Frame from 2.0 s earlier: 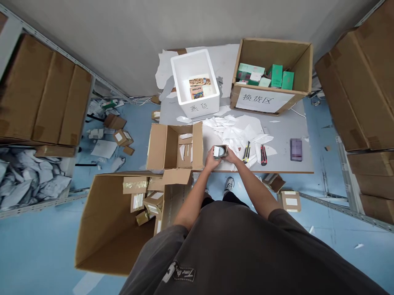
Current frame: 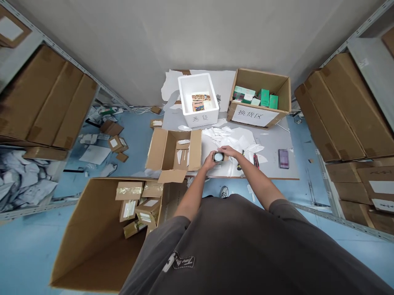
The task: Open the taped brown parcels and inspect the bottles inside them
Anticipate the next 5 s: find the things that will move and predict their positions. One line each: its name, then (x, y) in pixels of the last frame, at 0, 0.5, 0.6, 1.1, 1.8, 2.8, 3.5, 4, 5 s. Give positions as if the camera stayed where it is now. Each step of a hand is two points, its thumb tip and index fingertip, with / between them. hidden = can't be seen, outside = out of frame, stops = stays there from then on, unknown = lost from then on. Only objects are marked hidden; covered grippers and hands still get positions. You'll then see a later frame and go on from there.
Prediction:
pale bottle with light blue cap: (218, 157) (218, 157) (218, 156) (217, 153) (226, 147) (213, 138) (217, 139) stops
left hand: (221, 164)/(217, 152) (221, 163)/(218, 152) (220, 164)/(218, 153) (220, 162)/(218, 152) (225, 160)/(213, 143) (216, 156)/(205, 127) (221, 158)/(208, 126) stops
right hand: (216, 149)/(219, 152) (221, 148)/(223, 149) (215, 158)/(218, 154) (216, 159)/(218, 151) (234, 142)/(237, 138) (217, 153)/(217, 125) (216, 153)/(221, 124) stops

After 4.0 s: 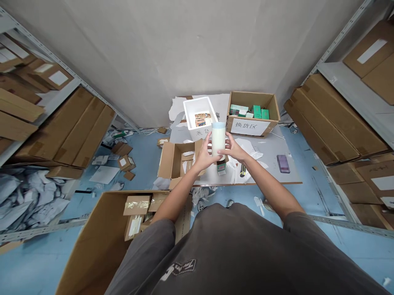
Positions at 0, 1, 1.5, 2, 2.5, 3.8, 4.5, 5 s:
pale bottle with light blue cap: (218, 140) (218, 142) (220, 144) (220, 148) (220, 149) (221, 161) (221, 161) hidden
left hand: (223, 156)/(210, 131) (223, 157)/(209, 133) (224, 160)/(211, 134) (220, 144)/(218, 128) (222, 147)/(224, 136) (215, 159)/(211, 155) (221, 162)/(217, 156) (221, 161)/(218, 156)
right hand: (218, 152)/(221, 130) (217, 152)/(222, 131) (220, 155)/(221, 133) (221, 158)/(222, 137) (227, 165)/(225, 149) (224, 166)/(222, 156) (224, 163)/(226, 156) (224, 163)/(223, 159)

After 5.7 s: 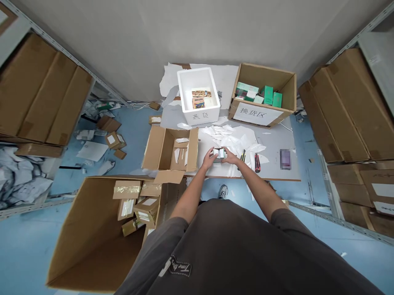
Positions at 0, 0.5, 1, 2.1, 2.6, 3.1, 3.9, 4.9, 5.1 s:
green and white product box: (219, 153) (218, 153) (221, 149) (270, 82) (284, 90) stops
open brown shipping carton: (173, 152) (173, 152) (173, 152) (173, 152) (173, 152) (173, 152) (177, 153) (264, 161) (315, 188)
left hand: (217, 153)/(214, 146) (218, 160)/(213, 149) (222, 152)/(218, 146) (277, 81)/(271, 69) (274, 81)/(265, 69) (225, 95)/(218, 79) (169, 177)/(173, 169) (243, 187)/(244, 187) (283, 206)/(285, 206)
right hand: (218, 162)/(219, 146) (220, 159)/(221, 149) (222, 153)/(224, 146) (273, 82)/(280, 71) (284, 85)/(294, 74) (242, 96)/(249, 76) (184, 177)/(184, 160) (264, 196)/(268, 190) (302, 221)/(309, 217)

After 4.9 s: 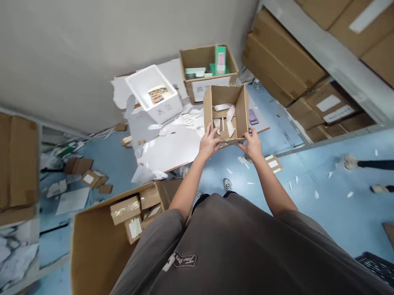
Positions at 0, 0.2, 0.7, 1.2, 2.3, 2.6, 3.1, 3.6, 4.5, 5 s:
open brown shipping carton: (226, 115) (270, 118) (259, 154) (259, 154) hidden hidden hidden hidden hidden hidden
taped brown parcel with long white label: (157, 219) (157, 219) (157, 219) (157, 219) (157, 219) (159, 220) (161, 215) (159, 217) (169, 213) (173, 209)
left hand: (219, 143)/(220, 143) (256, 143)/(258, 143) (280, 148)/(287, 136) (207, 158)/(199, 145) (158, 238)/(147, 244) (168, 221)/(157, 229) (168, 214)/(160, 220) unknown
right hand: (239, 143)/(240, 137) (275, 148)/(278, 142) (298, 157)/(309, 146) (232, 142)/(229, 128) (150, 225)/(137, 228) (162, 218)/(150, 222) (166, 216)/(157, 212) (158, 217)/(147, 216) (163, 209)/(161, 216) (163, 208)/(161, 214)

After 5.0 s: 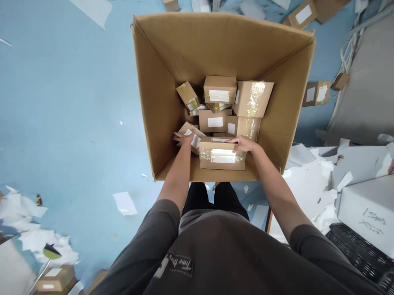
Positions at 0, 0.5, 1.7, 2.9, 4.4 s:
taped brown parcel with long white label: (222, 154) (222, 154) (213, 148) (228, 137) (317, 210)
small brown parcel with white label: (191, 138) (185, 134) (184, 126) (184, 126) hidden
left hand: (196, 132)/(179, 132) (198, 140)/(188, 123) (200, 161)/(204, 140) (209, 158)/(231, 128) (295, 227)/(316, 224)
right hand: (233, 153)/(225, 143) (232, 152)/(224, 143) (223, 162)/(220, 139) (236, 165)/(247, 133) (315, 228)/(316, 226)

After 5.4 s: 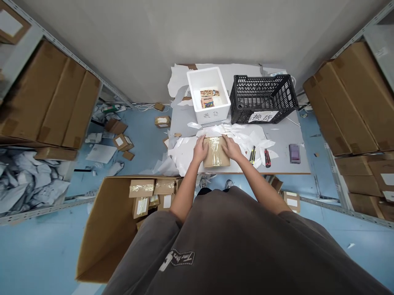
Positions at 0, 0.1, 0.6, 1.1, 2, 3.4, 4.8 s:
yellow and black utility knife: (252, 155) (252, 155) (252, 155) (252, 155) (252, 155) (252, 155) (258, 142)
left hand: (208, 144)/(205, 134) (210, 141)/(207, 132) (213, 162)/(214, 149) (213, 138)/(204, 127) (211, 142)/(207, 134) (213, 156)/(209, 143) (218, 160)/(206, 142)
right hand: (223, 146)/(222, 136) (222, 144)/(221, 136) (223, 162)/(220, 148) (221, 138)/(223, 125) (224, 142)/(224, 131) (223, 150)/(222, 139) (256, 147)/(258, 145)

